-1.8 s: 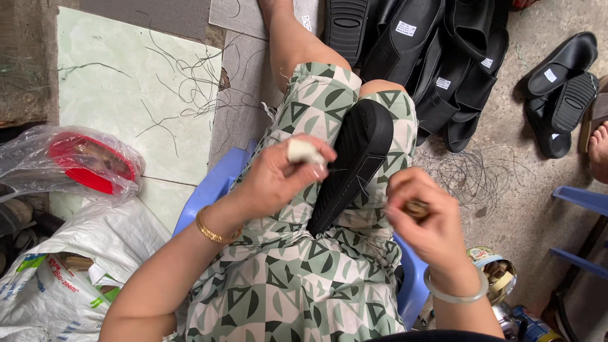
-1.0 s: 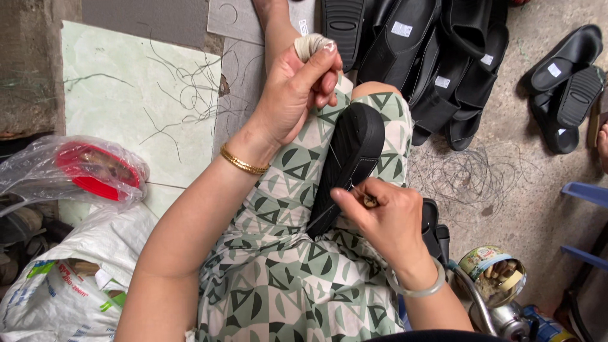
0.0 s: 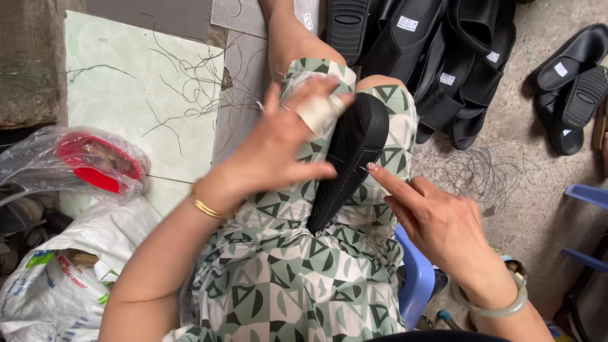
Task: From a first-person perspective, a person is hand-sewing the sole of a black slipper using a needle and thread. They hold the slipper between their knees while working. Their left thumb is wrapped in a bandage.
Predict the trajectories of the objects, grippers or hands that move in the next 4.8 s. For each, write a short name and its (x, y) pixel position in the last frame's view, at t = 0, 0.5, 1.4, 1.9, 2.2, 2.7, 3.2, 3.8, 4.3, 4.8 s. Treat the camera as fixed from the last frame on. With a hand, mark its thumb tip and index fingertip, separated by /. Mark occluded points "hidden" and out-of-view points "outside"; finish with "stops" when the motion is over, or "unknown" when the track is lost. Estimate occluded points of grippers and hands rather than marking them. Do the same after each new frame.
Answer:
wooden-handled sewing awl: hidden hidden (386, 185) (381, 185) (392, 186) (411, 188) (404, 193) (433, 167) hidden hidden
dark sewing thread: (357, 157) (361, 158) (339, 161) (340, 165) (374, 161) (341, 164) (366, 164) (369, 160) (346, 154) (346, 154)
left hand: (327, 167)/(338, 88) (345, 195)/(368, 108) (329, 171)/(325, 145) (337, 175)/(338, 144) (360, 180)/(339, 154) (316, 182)/(290, 177) (351, 150)/(351, 152) outside/(266, 33) (350, 193)/(367, 96) (356, 189)/(375, 102)
right hand: (392, 200)/(378, 168) (393, 201)/(372, 166) (375, 189)/(381, 155) (373, 186)/(371, 152) (434, 216)/(433, 198) (385, 184)/(387, 171) (375, 194)/(378, 193) (415, 166)/(425, 159) (393, 197)/(376, 163) (387, 188)/(380, 141)

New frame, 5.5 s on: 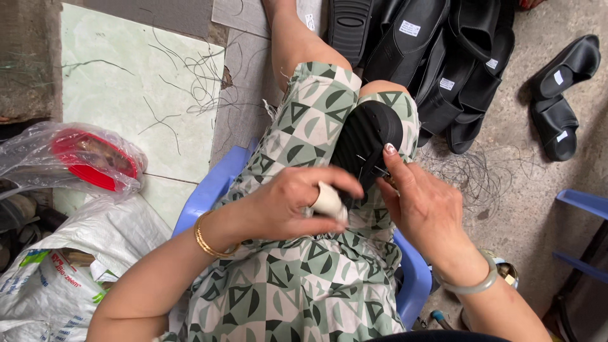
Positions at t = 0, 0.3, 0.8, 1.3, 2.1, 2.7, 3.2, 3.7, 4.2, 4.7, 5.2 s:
wooden-handled sewing awl: (390, 179) (388, 178) (386, 183) (385, 188) (391, 173) hidden hidden (408, 172) (393, 173) (394, 173) (406, 175)
dark sewing thread: (360, 166) (349, 161) (363, 161) (346, 155) (365, 134) (348, 153) (362, 159) (358, 161) (353, 163) (358, 156) (375, 166)
left hand: (340, 213)/(339, 209) (337, 165)/(346, 149) (343, 164)/(341, 142) (328, 154)/(318, 156) outside/(359, 20) (242, 92)/(233, 68) (360, 187)/(380, 103) (365, 184)/(385, 104) (346, 174)/(330, 165) (356, 173)/(352, 135) (361, 198)/(323, 197)
right hand: (384, 181)/(391, 151) (382, 180)/(387, 150) (422, 237)/(418, 228) (367, 187)/(373, 185) (376, 154)/(384, 169) (424, 196)/(419, 167) (402, 197)/(387, 160) (398, 180)/(387, 158) (387, 177)/(394, 146) (394, 179)/(394, 146) (418, 201)/(431, 206)

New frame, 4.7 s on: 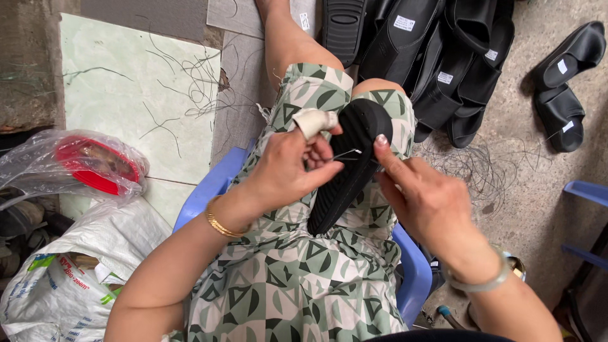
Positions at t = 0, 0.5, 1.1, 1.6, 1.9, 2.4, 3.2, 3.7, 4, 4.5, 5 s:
wooden-handled sewing awl: (383, 171) (394, 172) (408, 174) (394, 163) (453, 167) (423, 164) (385, 161) (383, 163) (392, 169) (406, 173) (420, 177)
dark sewing thread: (346, 155) (363, 164) (367, 160) (358, 133) (343, 145) (340, 148) (349, 148) (356, 148) (350, 148) (369, 159) (347, 157)
left hand: (345, 171)/(339, 134) (350, 197)/(311, 196) (344, 170)/(351, 176) outside (223, 41)/(222, 39) (354, 177)/(362, 96) (363, 177)/(372, 98) (337, 176)/(344, 168) (348, 162)/(346, 123) (353, 185)/(318, 186) (330, 166)/(315, 167)
right hand: (384, 177)/(381, 143) (406, 198)/(420, 204) (373, 171)/(377, 174) (371, 147)/(376, 160) (430, 177)/(437, 159) (394, 192)/(377, 151) (377, 167)/(383, 131) (379, 173)/(384, 137) (395, 171)/(386, 137) (414, 204)/(433, 213) (382, 179)/(391, 178)

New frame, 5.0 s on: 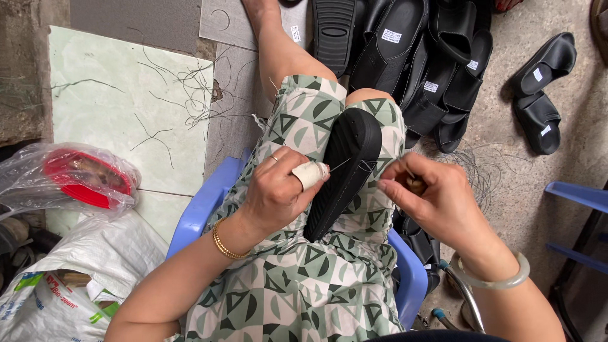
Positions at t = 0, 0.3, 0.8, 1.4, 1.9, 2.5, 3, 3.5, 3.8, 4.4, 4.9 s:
wooden-handled sewing awl: (414, 181) (410, 178) (387, 174) (391, 172) (396, 179) (402, 187) (385, 169) (375, 172) (381, 175) hidden hidden
dark sewing thread: (344, 163) (347, 165) (349, 185) (330, 185) (338, 155) hidden hidden (348, 169) (343, 160) (357, 168) (355, 164)
left hand: (328, 173)/(314, 174) (329, 178)/(316, 186) (347, 272)/(342, 261) (295, 251)/(300, 252) (333, 184)/(335, 113) (353, 191)/(360, 114) (355, 189)/(365, 111) (333, 207)/(331, 200) (333, 163)/(336, 149) (344, 191)/(318, 188) (329, 178)/(319, 184)
right hand: (378, 184)/(387, 183) (371, 181)/(372, 177) (377, 154)/(380, 160) (379, 169)/(388, 173) (398, 204)/(375, 169) (397, 200)/(372, 162) (375, 180)/(368, 166) (374, 183)/(377, 165) (374, 176)/(372, 149) (399, 232)/(412, 236) (392, 163)/(381, 161)

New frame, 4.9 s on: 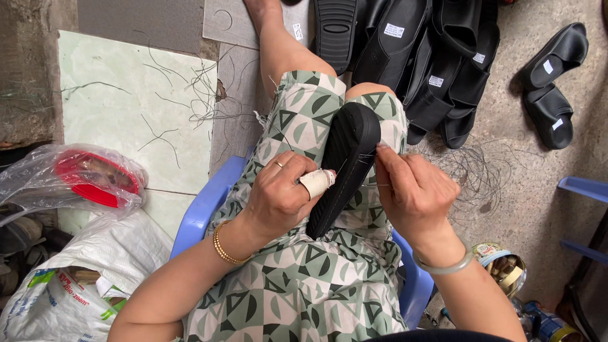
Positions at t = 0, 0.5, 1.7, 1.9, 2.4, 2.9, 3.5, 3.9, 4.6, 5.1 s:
black slipper: (346, 166) (346, 166) (346, 166) (346, 166) (304, 182) (356, 177) (377, 188) (373, 194) (374, 191) (379, 190)
wooden-handled sewing awl: hidden (388, 196) (470, 177) hidden hidden hidden (466, 198) (437, 199) (428, 194) (423, 190)
red thread snips: hidden hidden hidden hidden (365, 128) (386, 144) (442, 188) (414, 185) (401, 171) (401, 170)
dark sewing thread: (353, 160) (359, 171) (357, 156) hidden hidden hidden hidden (390, 170) stops
left hand: (328, 174)/(318, 180) (343, 262)/(346, 245) (190, 181)/(193, 167) (164, 145)/(142, 118) (267, 144)/(263, 117) (330, 155)/(322, 141) (394, 164)/(389, 171) (381, 173)/(367, 168) (381, 159)/(372, 162) (387, 158)/(378, 164)
right hand: (391, 158)/(380, 156) (369, 181)/(370, 188) (439, 162)/(444, 163) (445, 162)/(446, 160) (385, 149)/(380, 147) (388, 164)/(389, 165) (451, 184)/(448, 167) (418, 188)/(429, 161) (399, 173)/(409, 165) (394, 171)/(403, 165)

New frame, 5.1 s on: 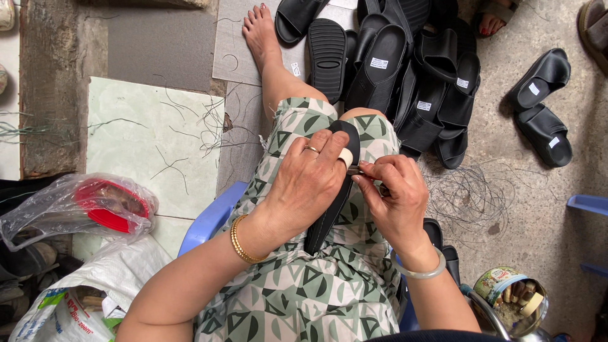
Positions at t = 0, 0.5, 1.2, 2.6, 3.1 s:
black slipper: (335, 186) (333, 188) (352, 197) (373, 203) (375, 200)
wooden-handled sewing awl: (383, 189) (410, 180) (396, 163) (465, 221) (462, 221)
red thread snips: (362, 171) (396, 168) (389, 143) (437, 198) (441, 201)
dark sewing thread: (351, 170) (352, 172) (362, 171) (422, 191) (425, 191)
left hand: (342, 157)/(335, 163) (317, 160)/(310, 149) (356, 174)/(353, 180) (427, 192)/(422, 193) (432, 194)/(427, 192)
right hand: (356, 173)/(363, 167) (373, 173)/(388, 144) (365, 167)/(369, 134) (433, 201)/(440, 194) (434, 201)/(440, 196)

